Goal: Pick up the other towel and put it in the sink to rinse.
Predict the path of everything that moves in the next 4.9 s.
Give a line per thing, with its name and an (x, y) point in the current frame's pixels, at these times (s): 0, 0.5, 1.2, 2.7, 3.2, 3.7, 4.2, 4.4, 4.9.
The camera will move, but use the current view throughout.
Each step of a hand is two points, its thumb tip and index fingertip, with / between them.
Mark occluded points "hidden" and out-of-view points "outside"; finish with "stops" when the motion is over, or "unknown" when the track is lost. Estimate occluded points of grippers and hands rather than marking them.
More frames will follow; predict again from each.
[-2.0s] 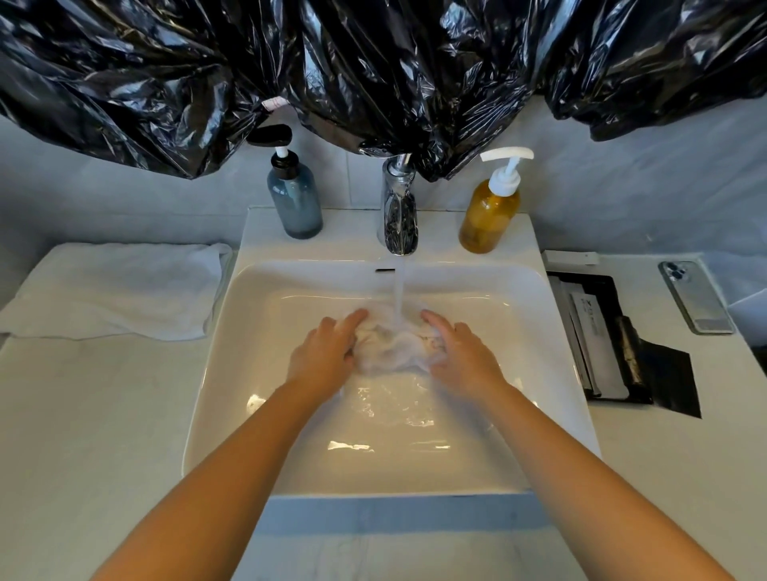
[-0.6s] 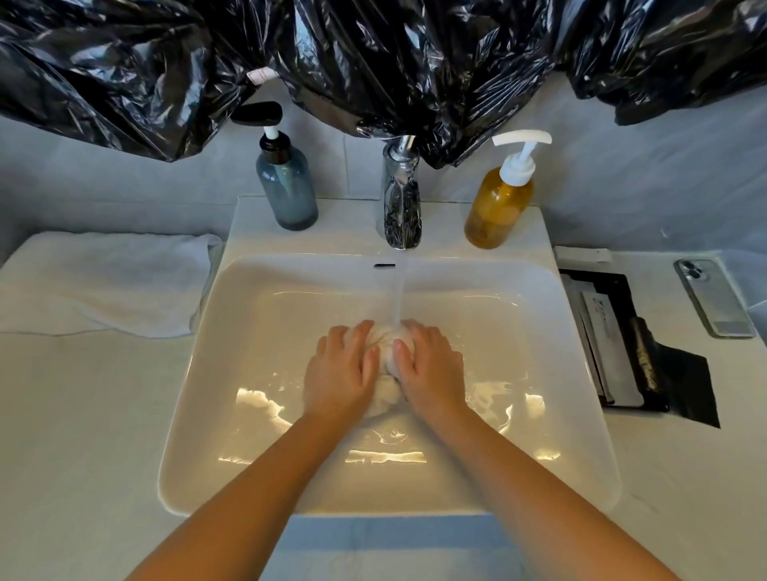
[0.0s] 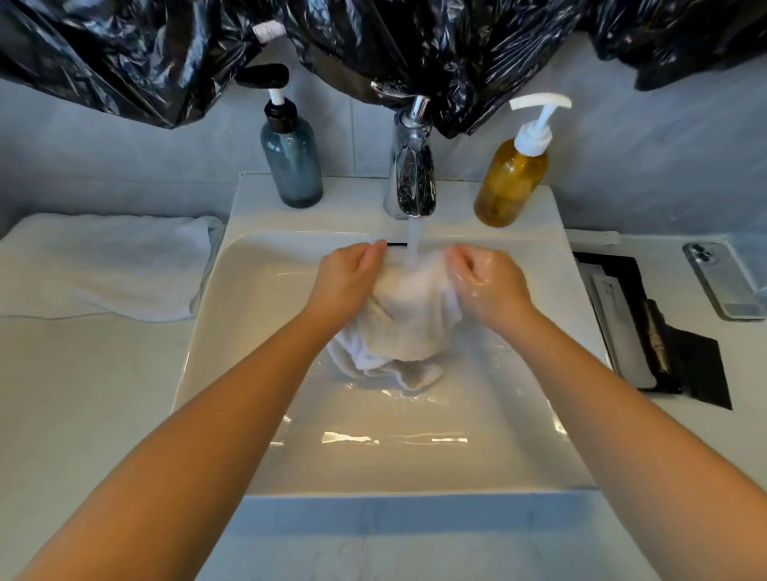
white towel with orange lettering: (398, 321) (392, 344) (402, 342) (396, 362) (401, 374) (370, 368) (379, 382) (405, 357) (384, 318)
chrome faucet lever: (398, 95) (398, 95) (398, 95) (398, 95) (380, 123) stops
left hand: (379, 242)/(367, 278) (379, 345)/(378, 303) (379, 318)/(380, 291) (368, 310)/(367, 301) (366, 338)/(366, 321) (338, 360)/(339, 345) (361, 353)/(359, 332) (379, 358)/(362, 335) (350, 238)/(303, 230)
right hand: (448, 249)/(454, 284) (388, 338)/(392, 308) (416, 302)/(412, 289) (446, 232)/(447, 191) (405, 175)/(356, 120) (404, 330)/(382, 302) (389, 336)/(390, 333) (443, 271)/(451, 285) (483, 256)/(509, 276)

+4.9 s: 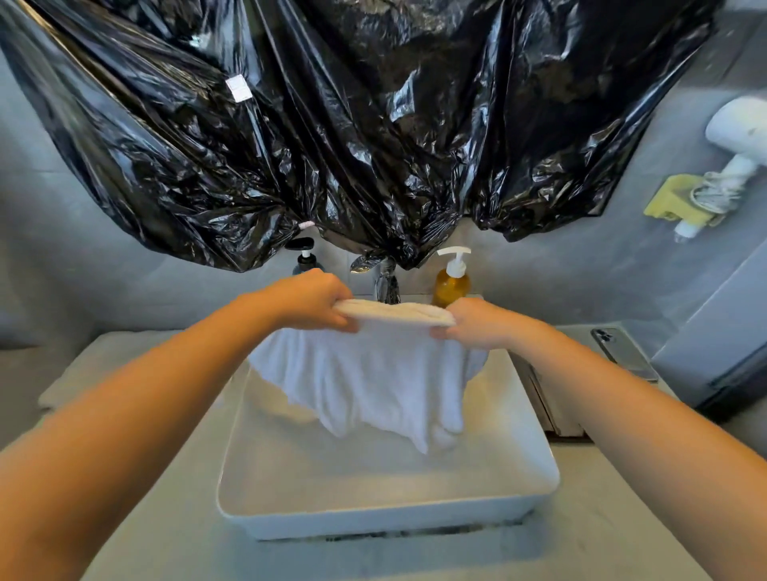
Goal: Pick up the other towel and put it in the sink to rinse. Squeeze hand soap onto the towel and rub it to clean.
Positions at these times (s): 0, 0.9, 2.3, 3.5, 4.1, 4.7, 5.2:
white towel with orange lettering: (374, 369) (384, 410) (395, 390) (394, 452) stops
amber soap pump bottle: (452, 284) (452, 284) (452, 284) (452, 284) (452, 284) (461, 322) (425, 370)
left hand: (354, 324)/(330, 321) (343, 363)/(334, 379) (331, 337)/(329, 334) (352, 402)/(353, 388) (362, 434)/(363, 416) (348, 397)/(359, 398) (381, 318)/(395, 328)
right hand: (427, 331)/(443, 342) (465, 414)/(462, 398) (457, 316)/(468, 332) (438, 391)/(435, 384) (452, 347)/(470, 325) (440, 340)/(461, 309) (420, 394)/(422, 349)

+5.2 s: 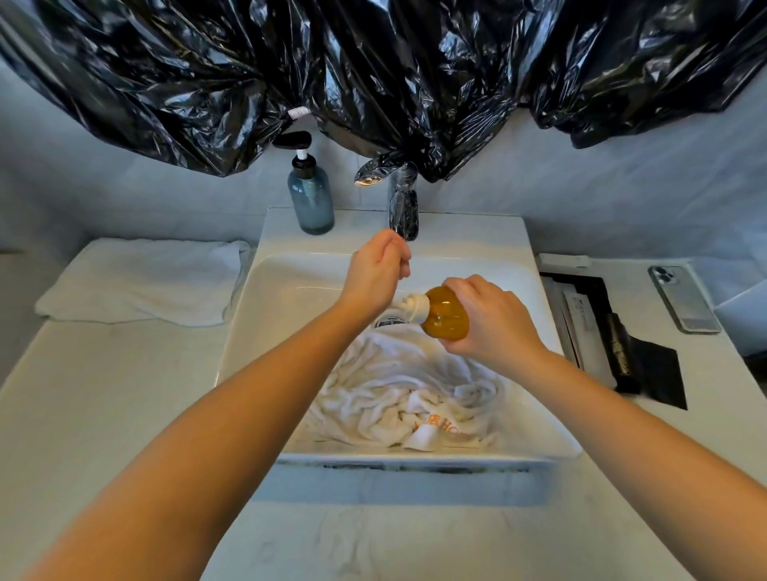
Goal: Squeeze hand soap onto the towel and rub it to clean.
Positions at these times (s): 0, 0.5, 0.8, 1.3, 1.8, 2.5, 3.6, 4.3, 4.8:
amber soap pump bottle: (441, 311) (422, 308) (425, 328) (479, 306) (537, 314) (512, 366) (414, 356) (493, 217) (491, 213)
left hand: (392, 246)/(408, 260) (383, 257)/(384, 270) (387, 277)/(391, 295) (441, 257)/(445, 269) (511, 262)/(509, 279) (474, 314)/(484, 336) (391, 288)/(384, 315) (335, 353)/(337, 344) (342, 354)/(336, 349)
right hand: (432, 339)/(440, 286) (422, 338)/(423, 285) (424, 360)/(423, 302) (475, 333)/(480, 282) (522, 343)/(533, 285) (506, 398)/(510, 335) (408, 382)/(417, 323) (468, 226)/(506, 203) (428, 342)/(428, 312)

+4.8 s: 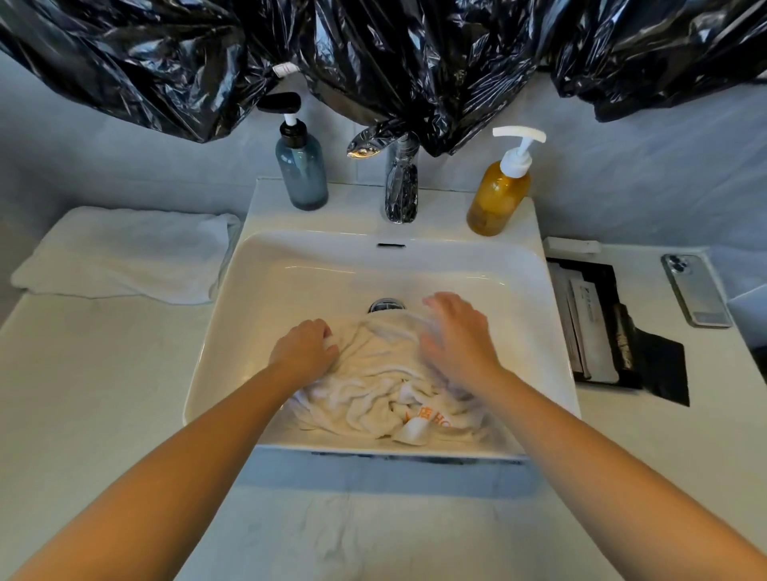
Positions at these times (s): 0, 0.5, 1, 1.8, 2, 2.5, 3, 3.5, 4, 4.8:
white towel with orange lettering: (383, 379) (378, 397) (390, 381) (386, 386) (383, 387) (385, 403) (392, 375) (373, 376) (389, 384) (384, 394)
left hand: (333, 339)/(327, 334) (365, 416)/(373, 365) (365, 365)/(376, 349) (341, 403)/(352, 358) (341, 391)/(334, 357) (386, 346)/(388, 346) (365, 370)/(361, 324) (342, 334)/(345, 332) (384, 359)/(388, 336) (380, 348)/(381, 330)
right hand: (423, 330)/(425, 299) (400, 420)/(384, 385) (399, 356)/(398, 350) (418, 407)/(424, 353) (428, 392)/(435, 366) (389, 344)/(392, 345) (450, 308)/(430, 327) (429, 340)/(425, 351) (406, 344)/(394, 332) (389, 365)/(411, 368)

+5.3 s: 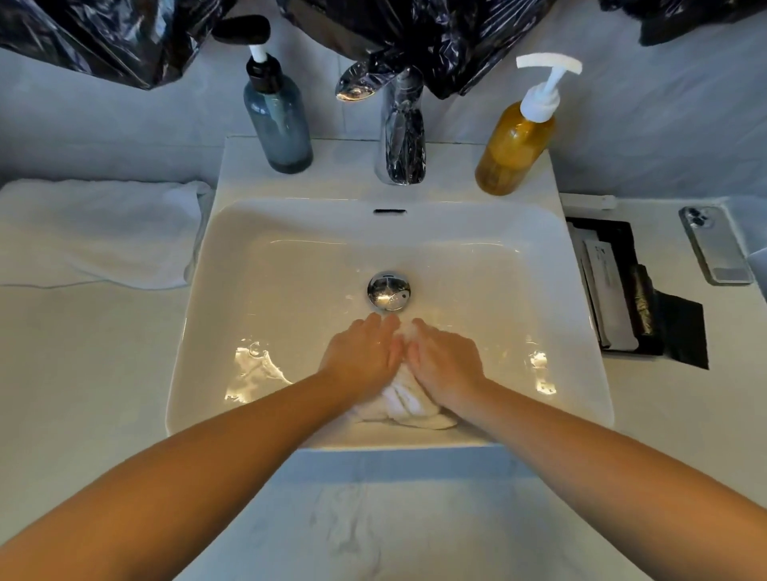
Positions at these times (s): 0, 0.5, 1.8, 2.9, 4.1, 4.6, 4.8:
white towel with orange lettering: (401, 393) (403, 394) (385, 367) (388, 362) (387, 356) (394, 350) (408, 341)
left hand: (396, 329)/(393, 319) (396, 379)/(389, 350) (381, 311)/(376, 307) (374, 349)/(366, 335) (377, 302)/(372, 309) (362, 333)/(353, 316) (348, 304)/(356, 310)
right hand: (408, 333)/(410, 335) (399, 374)/(413, 361) (395, 309)/(395, 315) (394, 351)/(400, 323) (386, 309)/(396, 318) (424, 316)/(418, 303) (459, 289)/(452, 277)

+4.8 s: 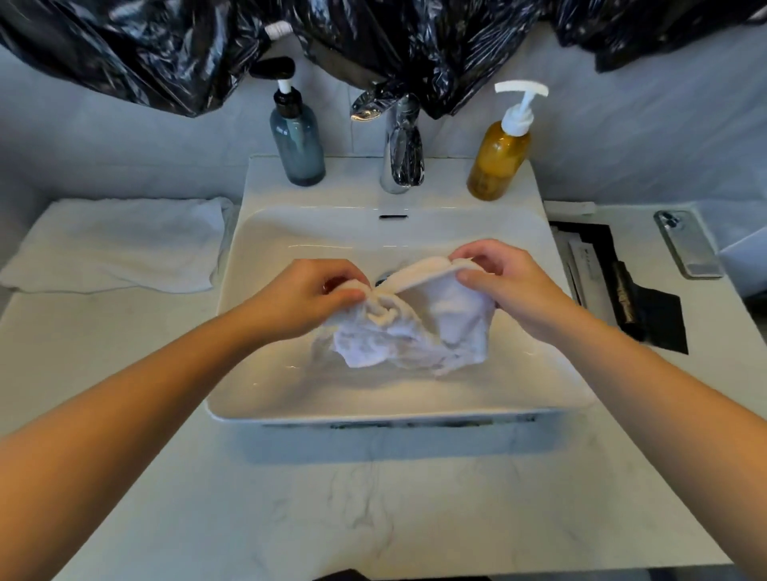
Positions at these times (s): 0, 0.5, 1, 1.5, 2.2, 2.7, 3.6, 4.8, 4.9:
white towel with orange lettering: (413, 317) (389, 353) (377, 347) (384, 343) (378, 327) (379, 323) (397, 334) (394, 348) (393, 352)
left hand: (363, 287)/(370, 292) (319, 313)/(332, 303) (373, 309)/(364, 299) (371, 304)/(372, 279) (352, 244)/(379, 223) (294, 258)/(333, 234) (388, 324)/(369, 310) (388, 347)/(370, 331) (390, 342)/(377, 326)
right hand: (455, 273)/(449, 261) (444, 326)/(435, 319) (378, 311)/(384, 290) (400, 326)/(408, 297) (407, 289)/(404, 285) (413, 274)/(412, 287) (402, 315)/(407, 287) (403, 339)/(406, 329) (400, 340)/(402, 320)

